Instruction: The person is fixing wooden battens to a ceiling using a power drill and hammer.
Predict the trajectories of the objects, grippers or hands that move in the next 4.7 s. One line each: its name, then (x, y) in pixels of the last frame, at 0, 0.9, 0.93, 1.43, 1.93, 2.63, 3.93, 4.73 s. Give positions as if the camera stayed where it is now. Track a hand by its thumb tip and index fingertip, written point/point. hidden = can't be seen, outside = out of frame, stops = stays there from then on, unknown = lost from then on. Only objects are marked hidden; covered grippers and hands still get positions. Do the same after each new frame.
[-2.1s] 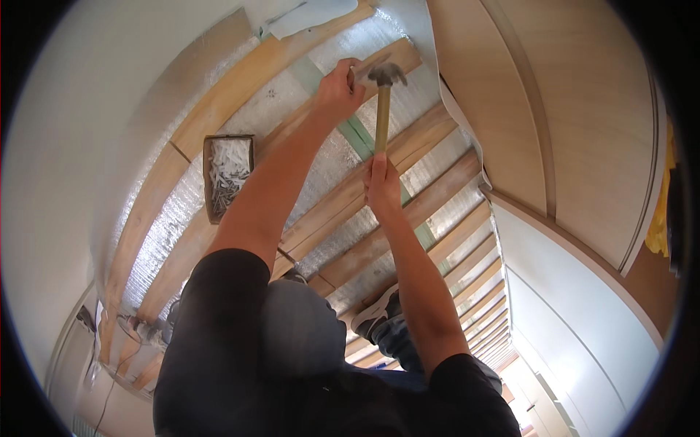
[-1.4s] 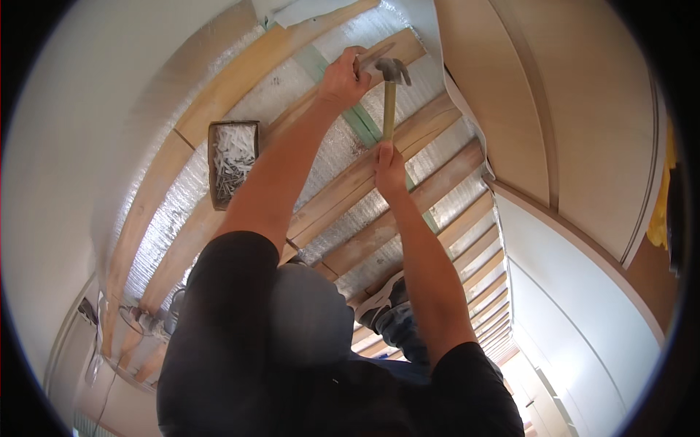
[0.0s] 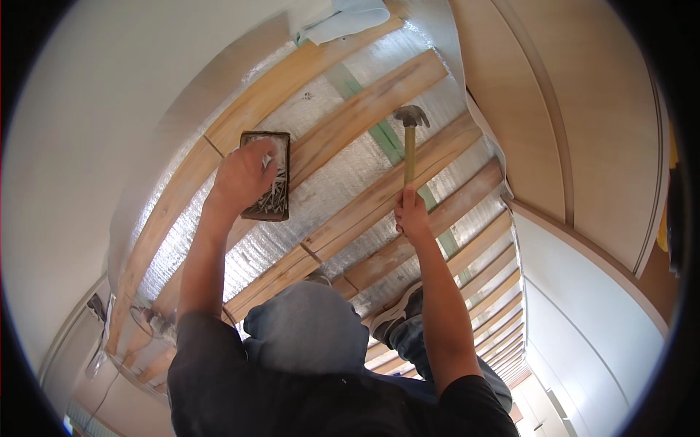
claw hammer with yellowish handle: (410, 153) (408, 153) (409, 153) (409, 153) (407, 125) (374, 67) (386, 184) (380, 185)
folded pale blue insulation sheet flap: (348, 21) (347, 6) (348, 5) (352, 6) (350, 5) (345, 7) (345, 14) (345, 14)
small nail fastener: hidden hidden hidden hidden hidden hidden (256, 179) (327, 53)
left hand: (276, 156)/(275, 150) (339, 30)/(339, 21) (335, 30)/(336, 22) (335, 35)/(338, 35) (313, 40)/(316, 34) (323, 35)/(319, 32) (254, 180)/(253, 172) (333, 58)/(330, 55)
right hand: (409, 187)/(398, 204) (405, 193)/(399, 206) (405, 192)/(397, 206) (408, 187)/(399, 205) (402, 171)/(390, 184) (377, 113)/(369, 123) (393, 222)/(381, 236) (385, 224)/(376, 233)

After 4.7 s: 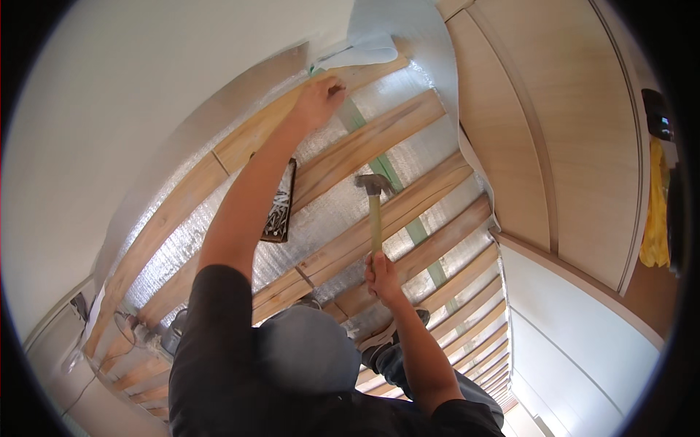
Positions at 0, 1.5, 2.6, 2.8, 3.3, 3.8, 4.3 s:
claw hammer with yellowish handle: (375, 216) (399, 91) (501, 100) (380, 102) stops
folded pale blue insulation sheet flap: (359, 51) (358, 40) (358, 40) (364, 38) (371, 40) (368, 40) (360, 45)
left hand: (343, 92)/(340, 89) (331, 66)/(340, 49) (330, 65)/(340, 48) (337, 64)/(347, 46) (343, 64)/(353, 48) (337, 65)/(348, 48) (329, 67)/(338, 50)
right hand: (377, 254)/(368, 262) (390, 136)/(377, 150) (450, 141)/(410, 143) (376, 143)/(374, 155) (380, 141)/(379, 156) (370, 138)/(368, 153) (378, 136)/(369, 154)

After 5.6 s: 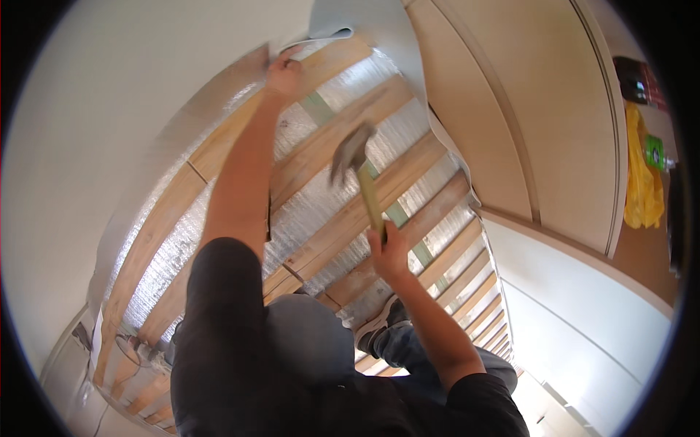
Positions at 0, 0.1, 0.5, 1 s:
claw hammer with yellowish handle: (366, 188) (386, 228) (356, 231) (373, 232)
folded pale blue insulation sheet flap: (323, 36) (377, 54) (351, 54) (351, 54)
left hand: (296, 66)/(300, 50) (350, 79)/(353, 67) (251, 259)/(254, 250) (280, 376)/(273, 366)
right hand: (369, 231)/(375, 230) (397, 260)/(406, 257) (381, 248)/(387, 235) (379, 234)/(383, 220)

